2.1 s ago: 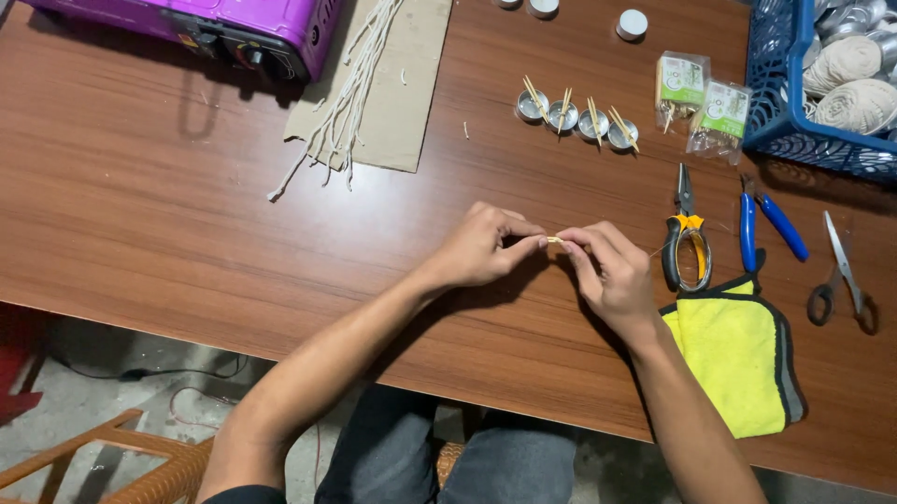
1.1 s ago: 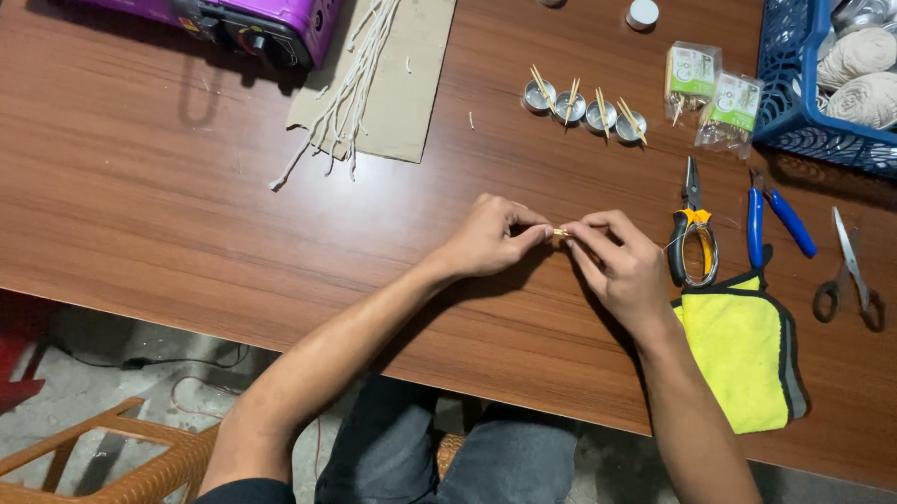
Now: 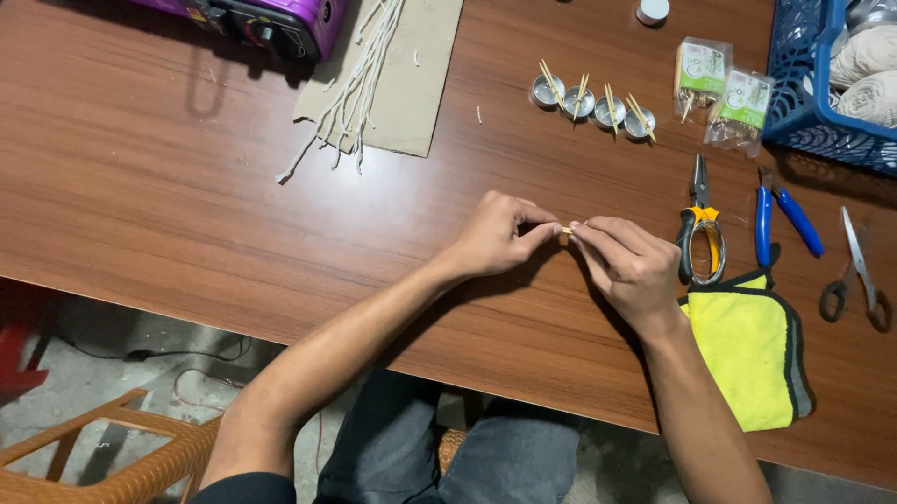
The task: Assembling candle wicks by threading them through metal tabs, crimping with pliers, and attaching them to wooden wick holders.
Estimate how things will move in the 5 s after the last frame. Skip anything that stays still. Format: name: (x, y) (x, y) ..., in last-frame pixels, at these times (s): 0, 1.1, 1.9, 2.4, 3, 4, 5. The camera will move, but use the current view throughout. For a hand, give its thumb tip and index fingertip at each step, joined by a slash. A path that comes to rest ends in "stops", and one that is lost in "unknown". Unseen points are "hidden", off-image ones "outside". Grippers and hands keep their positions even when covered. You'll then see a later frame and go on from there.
pair of wooden toothpicks: (566, 230) (565, 231) (565, 262) (569, 219) (569, 214) (584, 244) (581, 255)
left hand: (555, 228)/(568, 226) (554, 233)/(570, 233) (550, 255)/(550, 275) (553, 216)/(552, 234) (555, 216)/(559, 234) (572, 241)/(559, 258) (568, 247)/(548, 266)
right hand: (575, 232)/(571, 233) (582, 235)/(575, 231) (579, 249)/(577, 248) (579, 252)/(569, 243) (578, 246)/(563, 242) (596, 233)/(585, 232) (596, 245)/(594, 251)

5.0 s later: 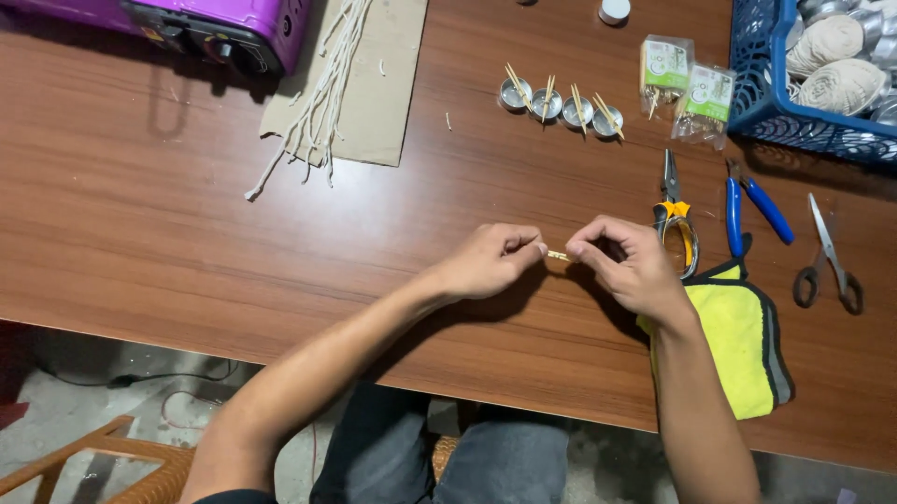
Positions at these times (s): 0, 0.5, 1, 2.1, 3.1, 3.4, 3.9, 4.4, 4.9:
pair of wooden toothpicks: (555, 255) (562, 240) (545, 228) (549, 218) (551, 220) (552, 218) (551, 217) (544, 211) (545, 209)
coil of thin silver wire: (678, 248) (693, 281) stops
blue-handled wire cutters: (746, 203) (746, 203) (746, 203) (747, 202) (593, 260) (587, 256) (583, 255) (748, 214) (762, 213)
left hand: (542, 248)/(524, 268) (545, 239)/(536, 259) (533, 225)/(526, 242) (535, 216)/(522, 243) (536, 222)/(536, 238) (538, 223)/(538, 237) (535, 220)/(535, 237) (530, 213)/(521, 240) (530, 210)/(520, 237)
right hand: (570, 245)/(568, 251) (558, 239)/(554, 231) (555, 247)/(552, 240) (734, 218)/(751, 209) (579, 263)/(610, 268) (577, 258)/(607, 264) (574, 258)/(610, 269) (731, 207)/(762, 236) (749, 204)/(771, 226)

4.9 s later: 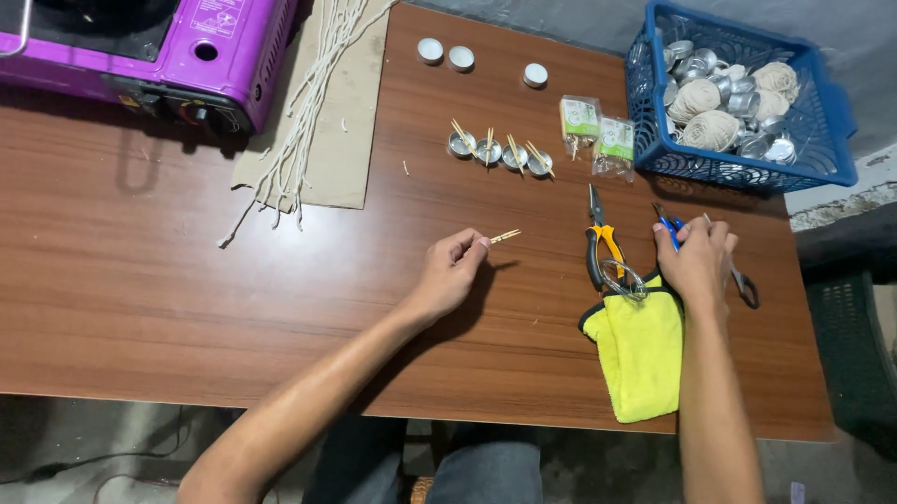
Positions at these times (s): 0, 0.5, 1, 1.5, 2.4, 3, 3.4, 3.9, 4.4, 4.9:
pair of wooden toothpicks: (498, 238) (496, 237) (495, 235) (492, 238) (493, 252) (498, 256) (504, 258) (507, 268) (497, 241) (471, 210)
coil of thin silver wire: (622, 279) (621, 279) (717, 239) (745, 220) stops
yellow and black needle-nose pliers: (600, 231) (600, 231) (600, 231) (600, 231) (600, 231) (600, 231) (600, 231) (600, 231) (599, 233) (547, 239)
left hand: (485, 240)/(478, 264) (484, 242)/(485, 261) (483, 236)/(475, 260) (480, 235)/(467, 259) (484, 246)/(477, 268) (489, 249)/(486, 268) (495, 258)/(487, 277) (499, 266)/(487, 280) (483, 245)/(481, 260) (456, 220)/(462, 237)
right hand: (662, 226)/(682, 242) (626, 289)/(643, 275) (730, 243)/(733, 237) (708, 220)/(710, 222) (503, 255)/(501, 251) (504, 261)/(507, 256) (514, 258)/(509, 254) (515, 271)/(509, 273) (579, 249)/(608, 255) (564, 238)/(570, 267)

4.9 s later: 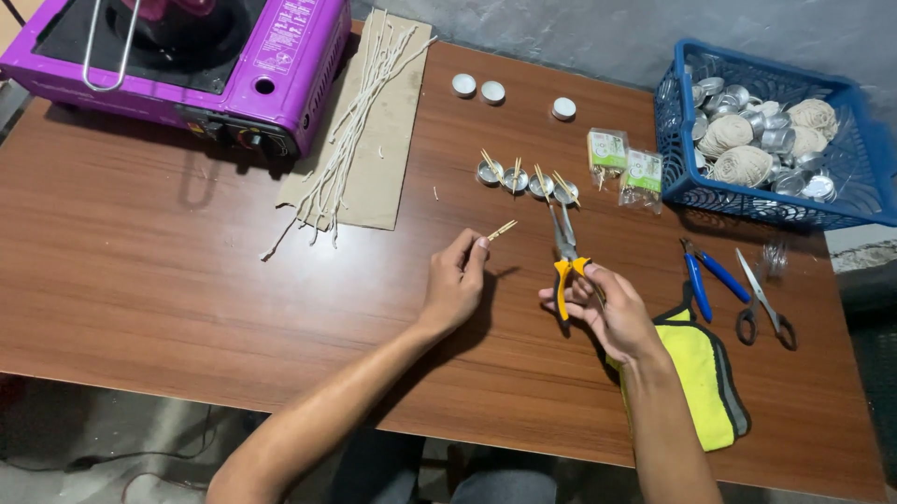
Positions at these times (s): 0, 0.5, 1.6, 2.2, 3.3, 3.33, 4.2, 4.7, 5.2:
pair of wooden toothpicks: (496, 234) (503, 240) (507, 247) stops
yellow and black needle-nose pliers: (570, 265) (543, 293) stops
left hand: (481, 242)/(486, 259) (490, 249)/(491, 266) (499, 257)/(499, 273) (499, 256)/(497, 274) (500, 258)/(497, 276) (500, 258)/(497, 276) (504, 259)/(499, 277) stops
right hand: (587, 264)/(592, 293) (556, 300)/(548, 314) (548, 296)/(555, 321) (545, 299)/(537, 320) (547, 303)/(534, 316) (548, 303)/(533, 316) (543, 297)/(535, 319) (550, 299)/(535, 313) (542, 300)/(534, 321)

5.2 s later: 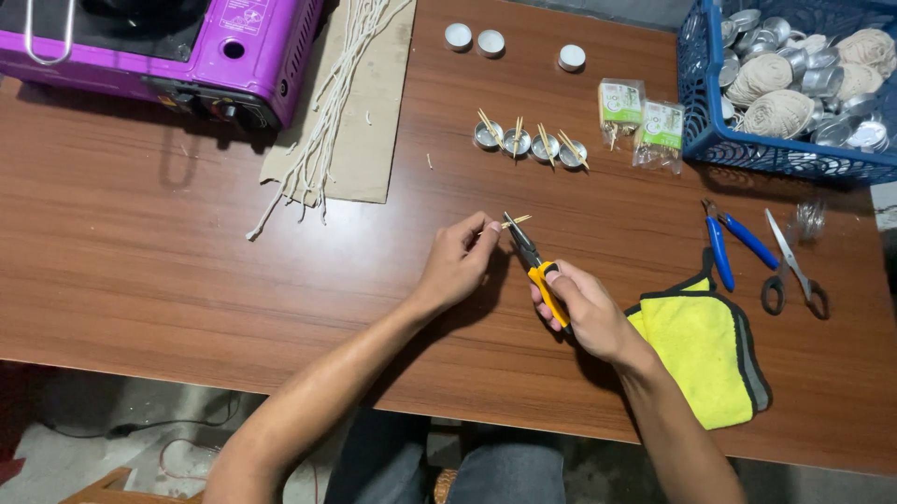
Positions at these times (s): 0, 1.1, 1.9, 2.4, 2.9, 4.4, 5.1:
yellow and black needle-nose pliers: (541, 270) (594, 208) (571, 245) (571, 246) (571, 247) stops
left hand: (502, 230)/(503, 253) (483, 221)/(475, 244) (488, 228)/(475, 252) (489, 227)/(476, 252) (490, 229)/(479, 254) stops
right hand: (544, 272)/(536, 295) (585, 230)/(600, 237) (560, 267)/(585, 263) stops

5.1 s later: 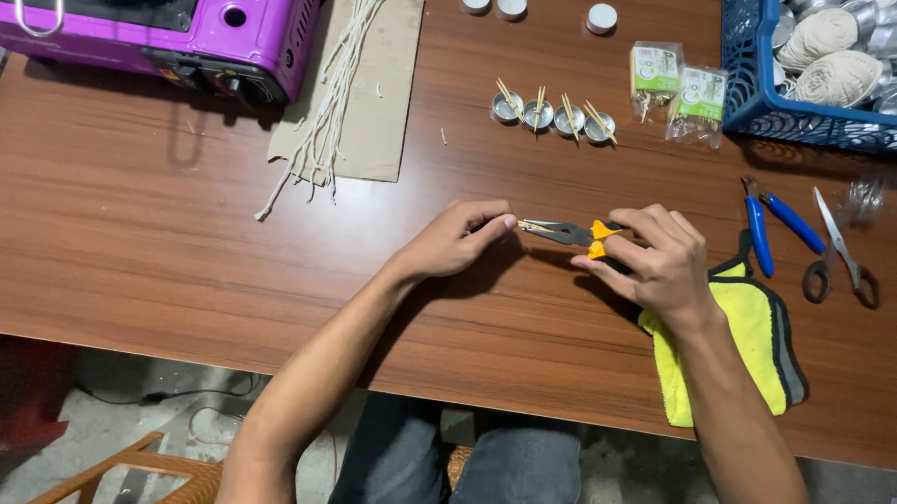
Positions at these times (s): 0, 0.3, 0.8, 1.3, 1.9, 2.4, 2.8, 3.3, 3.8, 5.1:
pair of wooden toothpicks: (527, 225) (528, 225) (526, 226) (510, 195) (512, 185) (531, 196) (533, 198) (533, 198) (533, 200) (539, 206)
yellow and black needle-nose pliers: (597, 238) (598, 238) (598, 235) (609, 226) (562, 256) stops
left hand: (511, 218)/(500, 241) (512, 218)/(499, 242) (508, 218)/(491, 244) (490, 195)/(486, 220) (496, 198)/(509, 217) (517, 204)/(522, 230) (517, 207)/(524, 233) (513, 202)/(524, 230) (516, 204)/(528, 232) (527, 208)/(531, 238)
right hand: (578, 254)/(614, 253) (577, 254)/(614, 252) (585, 255)/(616, 242) (597, 246)/(630, 240) (584, 257)/(555, 282) (571, 256)/(559, 288) (573, 257)/(565, 287) (574, 251)/(565, 276) (570, 250)/(562, 277) (579, 254)/(557, 274)

